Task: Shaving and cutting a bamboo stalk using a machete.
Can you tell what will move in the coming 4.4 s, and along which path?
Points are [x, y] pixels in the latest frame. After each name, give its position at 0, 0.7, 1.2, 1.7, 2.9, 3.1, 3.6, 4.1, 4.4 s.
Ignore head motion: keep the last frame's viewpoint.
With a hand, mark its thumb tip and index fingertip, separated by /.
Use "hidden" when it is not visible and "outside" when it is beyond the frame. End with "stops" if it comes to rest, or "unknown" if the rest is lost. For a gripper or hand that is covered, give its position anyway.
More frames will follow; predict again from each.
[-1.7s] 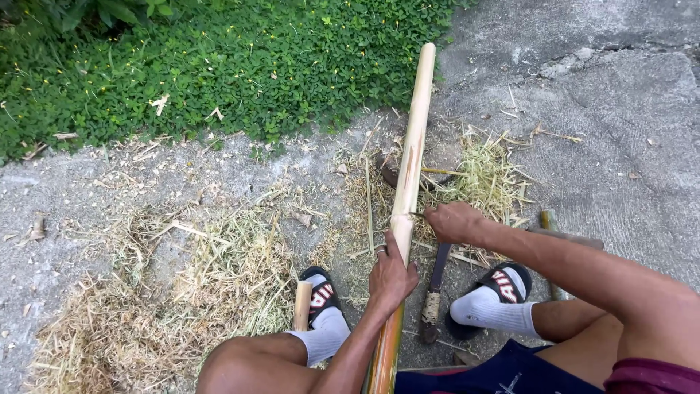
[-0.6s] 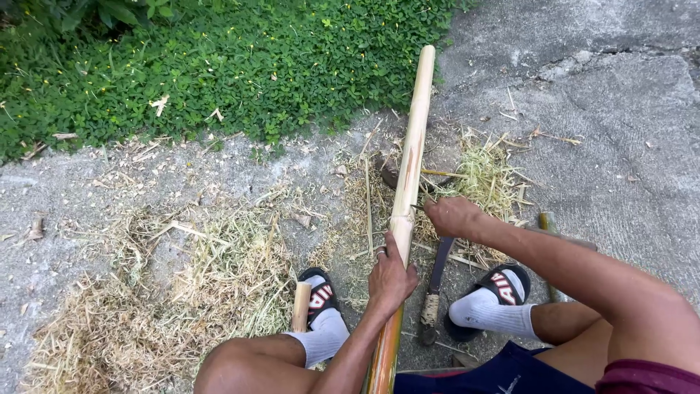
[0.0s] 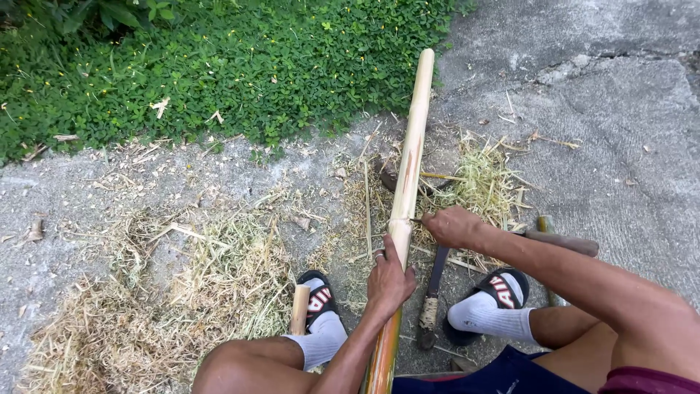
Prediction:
machete with plain wooden handle: [498, 233] [497, 232] [492, 220] [485, 232] [497, 227] [498, 227] [498, 234] [495, 228] [487, 232]
right hand: [436, 227]/[438, 224] [435, 224]/[437, 223] [434, 211]/[437, 210] [437, 223]/[437, 219] [432, 225]/[436, 224] [437, 217]/[439, 216] [437, 223]/[438, 222] [438, 215]/[439, 214] [439, 216]/[439, 214]

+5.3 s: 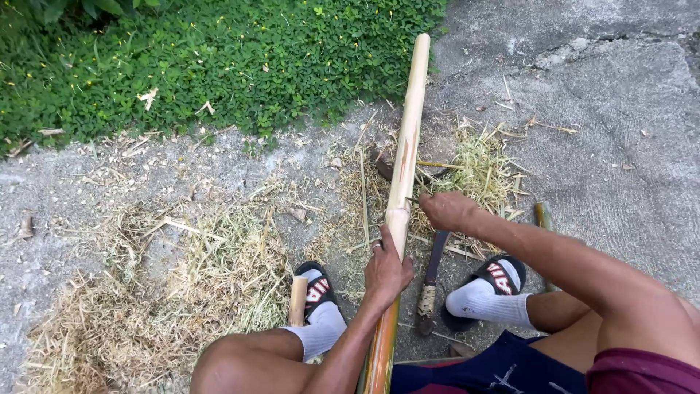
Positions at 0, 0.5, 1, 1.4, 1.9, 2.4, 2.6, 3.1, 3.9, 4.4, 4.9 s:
machete with plain wooden handle: [481, 220] [495, 224] [482, 226] [491, 226] [488, 222] [497, 225] [491, 223] [493, 227] [497, 222] stops
right hand: [431, 208]/[435, 206] [428, 220]/[433, 217] [433, 216]/[433, 208] [433, 222]/[433, 219] [435, 211]/[435, 208] [431, 220]/[432, 217] [433, 211]/[434, 208] [433, 217]/[432, 214] [435, 218]/[433, 214] [437, 208]/[436, 206] [436, 215]/[435, 213]

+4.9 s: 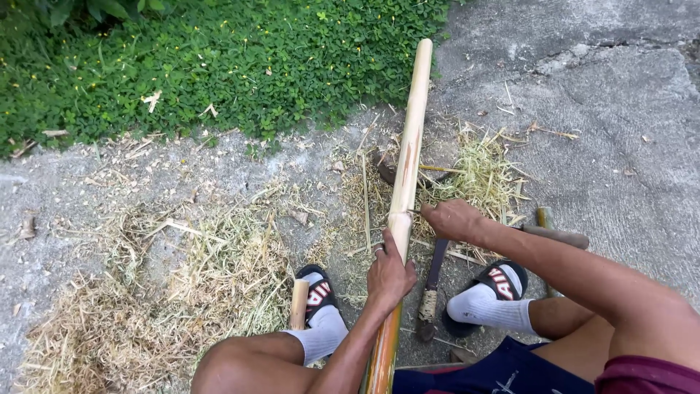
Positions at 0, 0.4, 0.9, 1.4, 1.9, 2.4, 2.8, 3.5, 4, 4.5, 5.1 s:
machete with plain wooden handle: [497, 224] [485, 233] [473, 216] [473, 217] [472, 223] [482, 248] [467, 223] [471, 240] [478, 235] [467, 234] [462, 293]
left hand: [409, 264]/[379, 230] [410, 263]/[380, 229] [409, 264]/[379, 229] [409, 265]/[379, 230] [408, 265]/[378, 231] [409, 265]/[378, 231] [409, 264]/[377, 230] [408, 264]/[376, 231] [408, 264]/[375, 229] [409, 264]/[376, 229] [418, 266]/[401, 247]
right hand: [438, 218]/[437, 216] [437, 222]/[436, 216] [425, 200]/[433, 200] [424, 201]/[432, 201] [429, 210]/[431, 209] [436, 232]/[438, 229] [424, 205]/[426, 200] [425, 221]/[427, 221] [424, 217]/[425, 217] [421, 215]/[427, 217] [459, 223]/[448, 244]

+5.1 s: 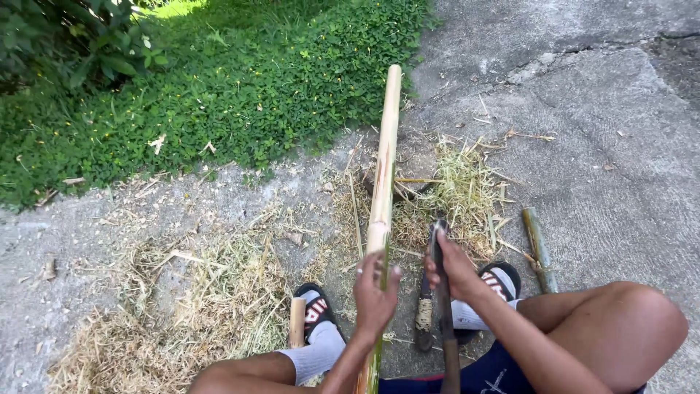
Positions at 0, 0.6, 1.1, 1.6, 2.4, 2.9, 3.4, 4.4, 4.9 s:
long partly shaved bamboo stalk: [378, 227] [372, 221] [379, 218] [352, 212] [348, 173] [336, 187] [308, 198] [306, 198] [305, 190]
machete with plain wooden handle: [444, 301] [434, 315] [428, 301] [442, 277] [438, 250] [350, 237] [354, 225] [344, 223] [358, 209]
left hand: [399, 274]/[384, 257] [360, 352]/[381, 346] [321, 372]/[350, 356] outside [62, 314]/outside [120, 361]/[69, 354] [95, 371]/[87, 359] [96, 362]/[94, 351] [100, 349]/[104, 338]
right hand: [440, 232]/[430, 253] [423, 306]/[418, 301] [423, 304]/[420, 298] [435, 280]/[436, 268] [447, 273]/[441, 254] [373, 260]/[367, 244] [363, 237]/[367, 240] [359, 235]/[362, 237] [365, 211]/[367, 223]

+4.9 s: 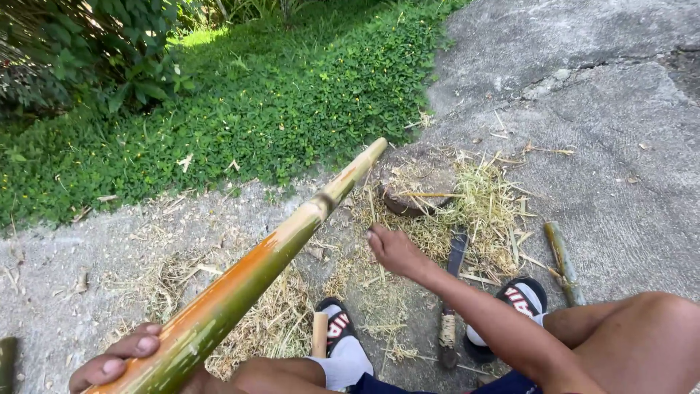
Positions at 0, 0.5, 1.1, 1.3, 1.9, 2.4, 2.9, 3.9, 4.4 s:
long partly shaved bamboo stalk: [310, 214] [310, 215] [308, 217] [303, 218] [303, 227] [299, 230] [300, 226] [306, 224] [312, 226]
machete with plain wooden handle: [363, 230] [362, 228] [375, 220] [391, 202] [409, 207] [404, 206] [340, 257] [340, 255] [334, 273]
left hand: [130, 369]/[134, 359] [124, 370]/[124, 361] [123, 374]/[123, 361] [111, 377]/[62, 392] [109, 389]/[118, 375] outside/[103, 387] outside/[75, 380] outside/[121, 385] [149, 392]/[131, 383]
right hand: [370, 231]/[373, 242] [369, 234]/[372, 243] [379, 229]/[384, 237] [394, 213]/[400, 218] [404, 217]/[404, 215] [404, 214]/[406, 213] [356, 269]/[354, 272] [348, 270]/[353, 282] [348, 276]/[353, 283]

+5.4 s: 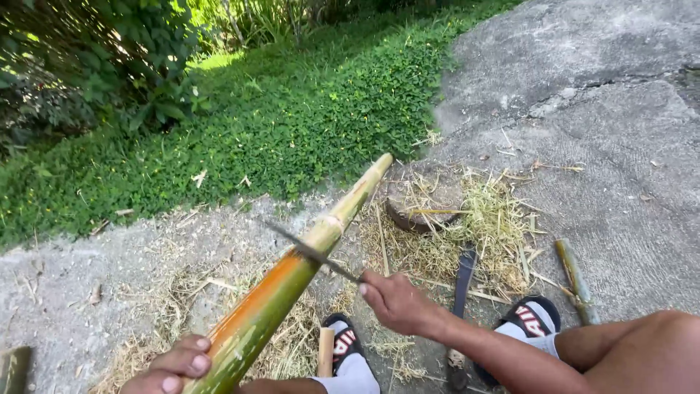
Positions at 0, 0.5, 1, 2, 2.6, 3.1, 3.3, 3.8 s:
long partly shaved bamboo stalk: [327, 229] [328, 245] [327, 229] [327, 213] [326, 245] [319, 237] stops
machete with plain wooden handle: [346, 275] [367, 270] [361, 247] [342, 242] [384, 236] [397, 227] [360, 254] [340, 271]
left hand: outside/[161, 382] outside/[154, 384] [162, 386]/[160, 370] [184, 365]/[167, 349] outside/[134, 378] outside/[137, 374] outside outside/[145, 390]
right hand: [363, 281]/[367, 288] [371, 273]/[379, 282] [369, 264]/[371, 280] [361, 258]/[364, 262] [387, 236]/[392, 240] [404, 238]/[402, 249] [372, 262]/[370, 266] [355, 286]/[361, 300]

